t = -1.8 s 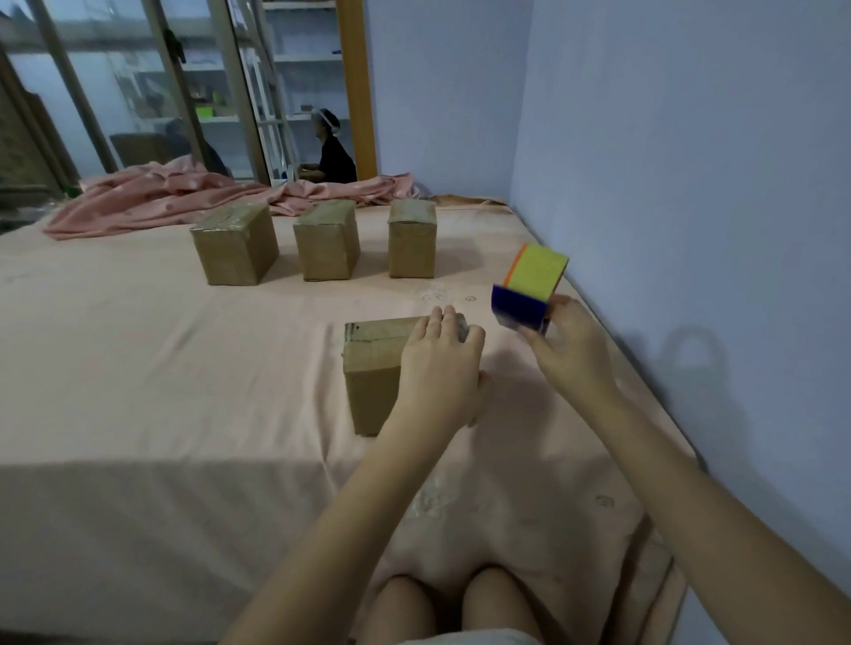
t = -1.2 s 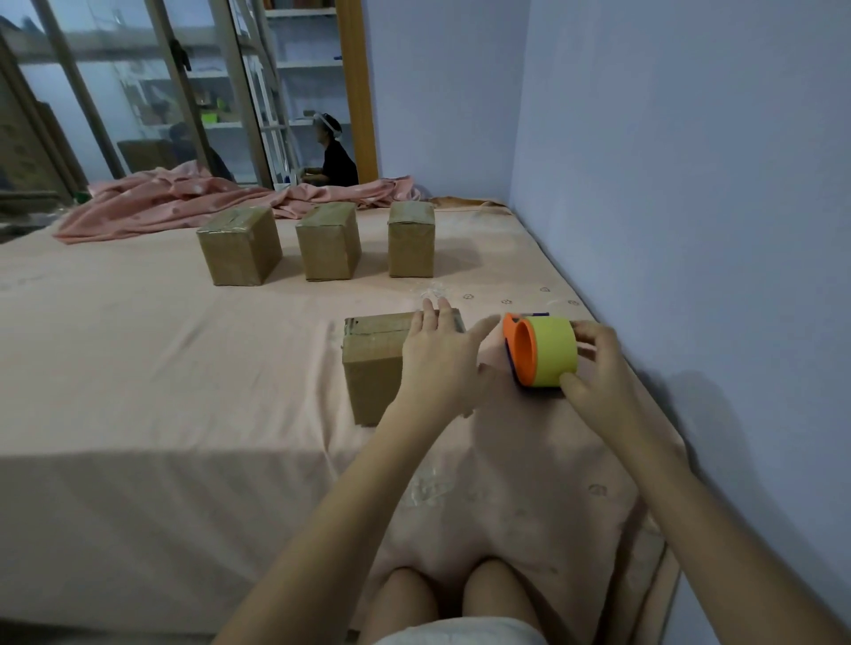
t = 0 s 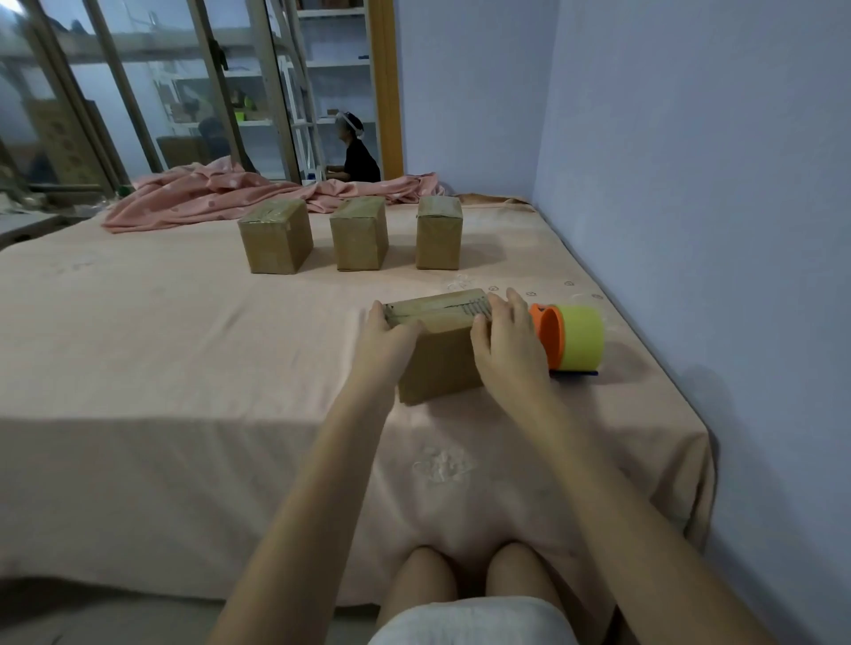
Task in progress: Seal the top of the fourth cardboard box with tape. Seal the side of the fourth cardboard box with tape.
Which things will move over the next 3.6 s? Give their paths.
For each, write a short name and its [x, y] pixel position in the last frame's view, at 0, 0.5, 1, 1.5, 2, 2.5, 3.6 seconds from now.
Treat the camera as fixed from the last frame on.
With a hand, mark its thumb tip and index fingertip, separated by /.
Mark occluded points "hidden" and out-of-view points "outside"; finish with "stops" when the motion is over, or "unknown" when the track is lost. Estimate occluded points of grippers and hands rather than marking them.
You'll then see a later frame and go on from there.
brown cardboard box: [437, 344] [461, 336] [486, 332] [486, 334] [477, 322] stops
blue and orange tape dispenser with yellowish tape roll: [566, 339] [566, 339] [566, 339] [566, 340] [636, 265] [595, 299] [643, 289]
left hand: [417, 326]/[407, 315] [417, 327]/[431, 309] [491, 341]/[478, 316] [477, 354]/[434, 296] [615, 363]/[560, 261] [567, 343]/[565, 270] [535, 308]/[549, 325]
right hand: [480, 315]/[490, 293] [469, 342]/[482, 317] [587, 374]/[597, 342] [560, 379]/[560, 357] [621, 290]/[628, 258] [563, 343]/[564, 287] [689, 263]/[687, 250]

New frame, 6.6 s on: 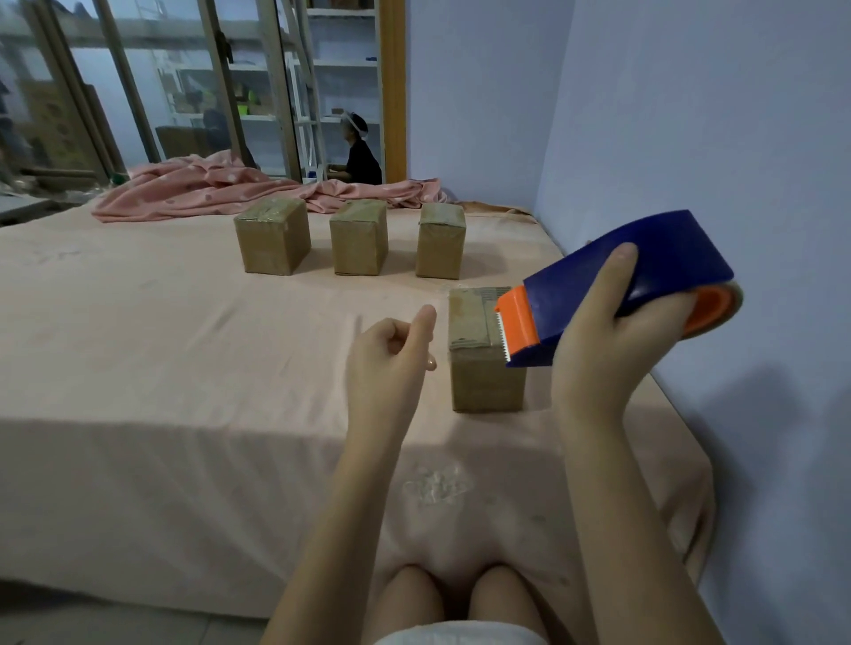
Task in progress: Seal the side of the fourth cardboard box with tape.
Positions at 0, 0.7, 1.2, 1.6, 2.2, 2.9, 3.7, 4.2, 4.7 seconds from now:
brown cardboard box: [485, 350] [485, 350] [485, 350] [485, 350] [483, 344] [457, 342] stops
blue and orange tape dispenser with yellowish tape roll: [618, 286] [584, 279] [567, 270] [572, 276] [580, 276] [546, 295] [638, 296] [626, 301] [588, 319]
left hand: [423, 306]/[432, 339] [432, 325]/[441, 355] [437, 331]/[447, 363] [424, 370]/[425, 346] [493, 369]/[484, 330] [433, 371]/[445, 347] [439, 382]/[448, 358] [438, 378]/[441, 348] [439, 382]/[466, 345]
right hand: [624, 241]/[663, 243] [543, 248]/[586, 237] [507, 247]/[548, 230] [518, 249]/[555, 237] [520, 256]/[567, 239] [511, 267]/[561, 254] [645, 260]/[654, 262] [591, 270]/[633, 262] [549, 295]/[588, 286]

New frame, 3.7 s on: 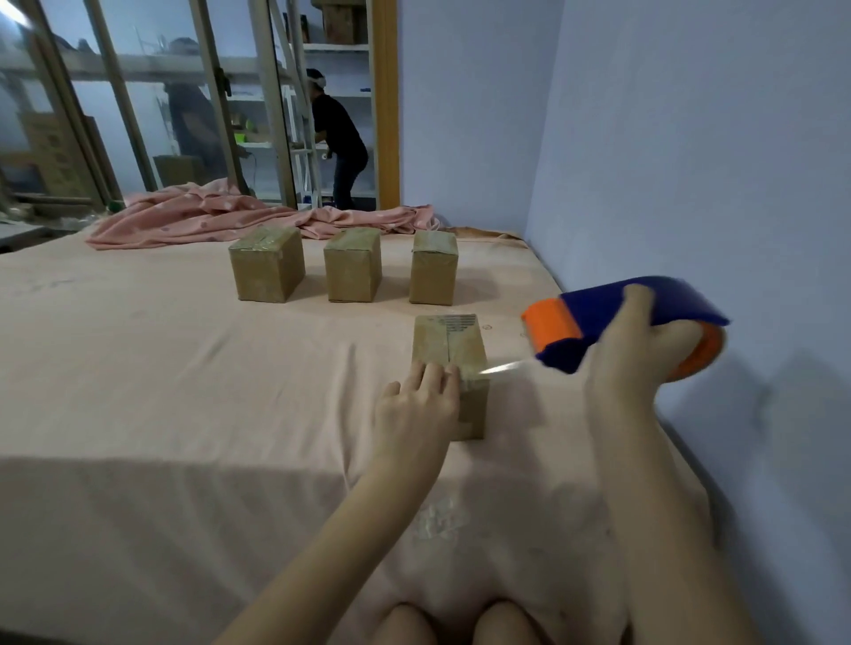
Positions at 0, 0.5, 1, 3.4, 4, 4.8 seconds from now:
brown cardboard box: [451, 374] [449, 371] [454, 373] [452, 377] [461, 381] [466, 387]
blue and orange tape dispenser with yellowish tape roll: [626, 327] [615, 331] [578, 348] [581, 396] stops
left hand: [433, 412]/[441, 387] [431, 408]/[435, 377] [433, 413]/[459, 374] [418, 391]/[399, 346] [413, 393]/[428, 368] [438, 389]/[431, 371]
right hand: [631, 290]/[640, 293] [580, 299]/[621, 291] [540, 323]/[578, 314] [510, 370]/[506, 337] [509, 394]/[500, 364] [490, 393]/[502, 368]

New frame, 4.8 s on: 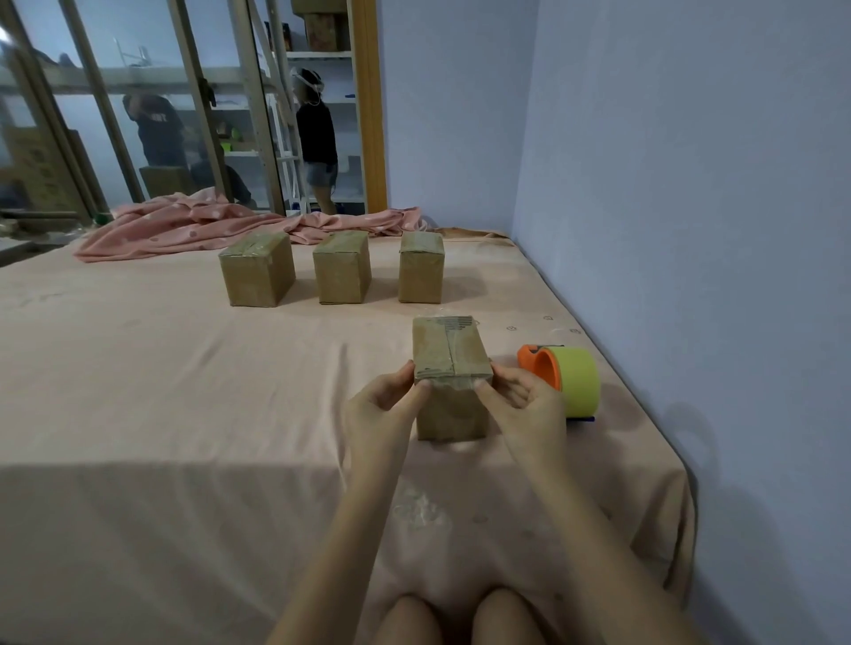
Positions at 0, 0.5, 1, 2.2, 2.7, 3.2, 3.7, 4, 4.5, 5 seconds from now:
brown cardboard box: [452, 378] [450, 377] [449, 375] [448, 379] [431, 374] [466, 369] [482, 379] [484, 379] [493, 375] [486, 369]
blue and orange tape dispenser with yellowish tape roll: [561, 382] [561, 382] [561, 382] [561, 382] [561, 382] [561, 382] [561, 382] [561, 382] [553, 379] [636, 323]
left hand: [426, 382]/[419, 364] [440, 379]/[420, 358] [439, 387]/[419, 359] [395, 365]/[405, 338] [468, 425]/[424, 382] [406, 317]/[421, 335] [438, 319]/[424, 317] [489, 410]/[461, 340] [487, 400]/[471, 339] [498, 385]/[445, 318]
right hand: [475, 384]/[486, 359] [467, 381]/[485, 361] [454, 382]/[482, 354] [489, 365]/[480, 352] [472, 329]/[446, 343] [442, 472]/[446, 406] [505, 463]/[500, 426] [549, 429]/[608, 388] [549, 420]/[551, 395] [628, 318]/[645, 303]

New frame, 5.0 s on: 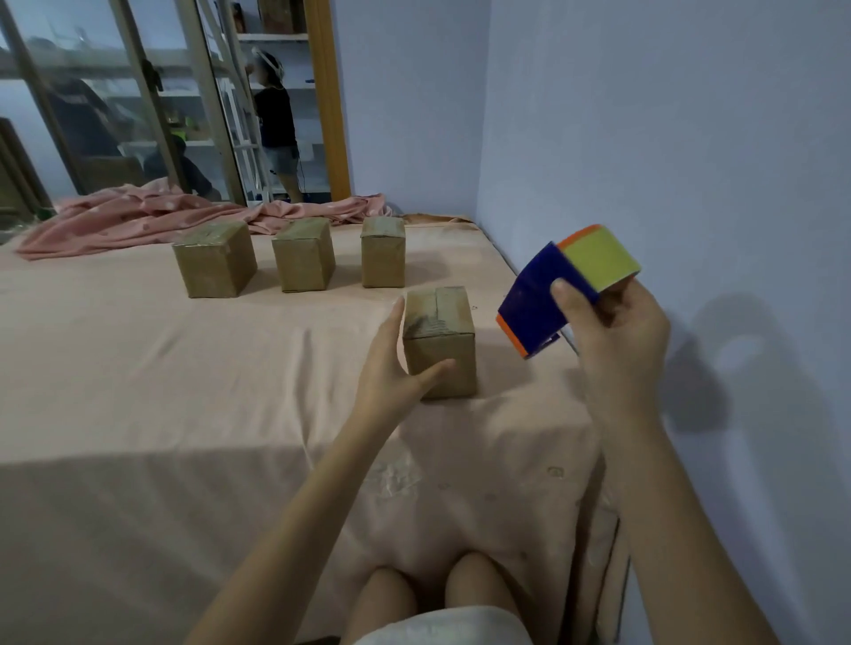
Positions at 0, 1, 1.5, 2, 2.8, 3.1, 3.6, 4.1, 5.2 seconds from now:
blue and orange tape dispenser with yellowish tape roll: [568, 287] [561, 306] [556, 307] [595, 264] [577, 266] [563, 266] [554, 292] [548, 295] [541, 297]
left hand: [452, 357]/[401, 296] [470, 334]/[477, 327] [445, 331]/[460, 337] [345, 354]/[354, 369] [381, 318]/[380, 331] [381, 326]/[379, 338] [400, 341]/[403, 357] [395, 340]/[400, 373] [453, 351]/[436, 314]
right hand: [559, 283]/[576, 269] [550, 293]/[568, 270] [585, 281]/[593, 274] [595, 235]/[620, 228] [537, 248]/[576, 231] [526, 247]/[560, 230] [518, 273]/[552, 257] [516, 275]/[548, 262] [505, 278]/[536, 265]

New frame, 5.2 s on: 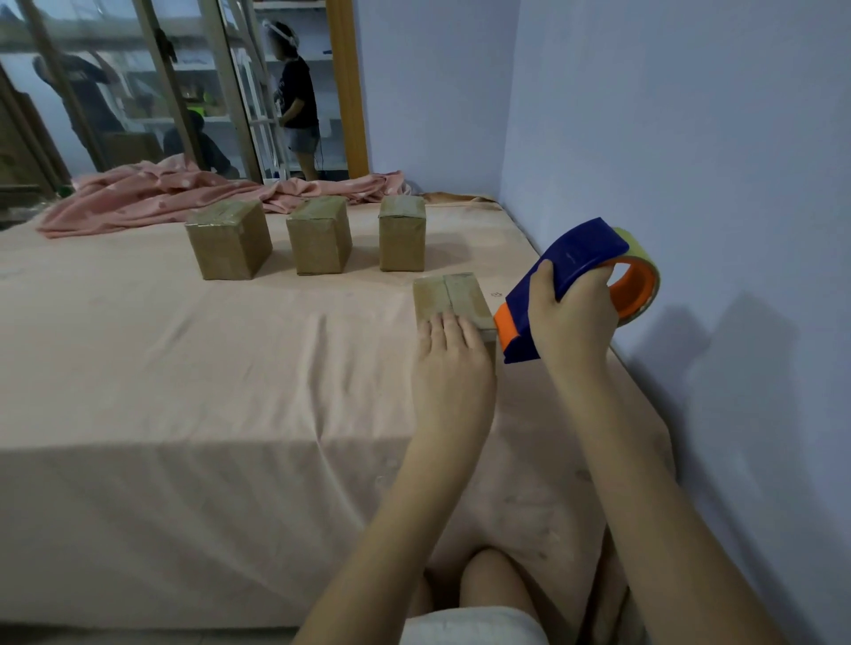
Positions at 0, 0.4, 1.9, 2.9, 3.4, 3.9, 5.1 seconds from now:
brown cardboard box: [452, 330] [440, 331] [438, 327] [436, 330] [444, 331] [450, 338] [443, 346]
blue and orange tape dispenser with yellowish tape roll: [580, 286] [571, 290] [576, 295] [553, 339] stops
left hand: [478, 344]/[460, 302] [486, 342]/[472, 282] [474, 335]/[470, 292] [470, 335]/[460, 320] [407, 313]/[393, 284] [401, 349]/[421, 317] [418, 350]/[410, 334]
right hand: [539, 264]/[574, 250] [534, 267]/[567, 255] [542, 260]/[561, 282] [563, 378]/[551, 357] [509, 324]/[502, 286] [497, 349]/[490, 319] [472, 350]/[480, 328]

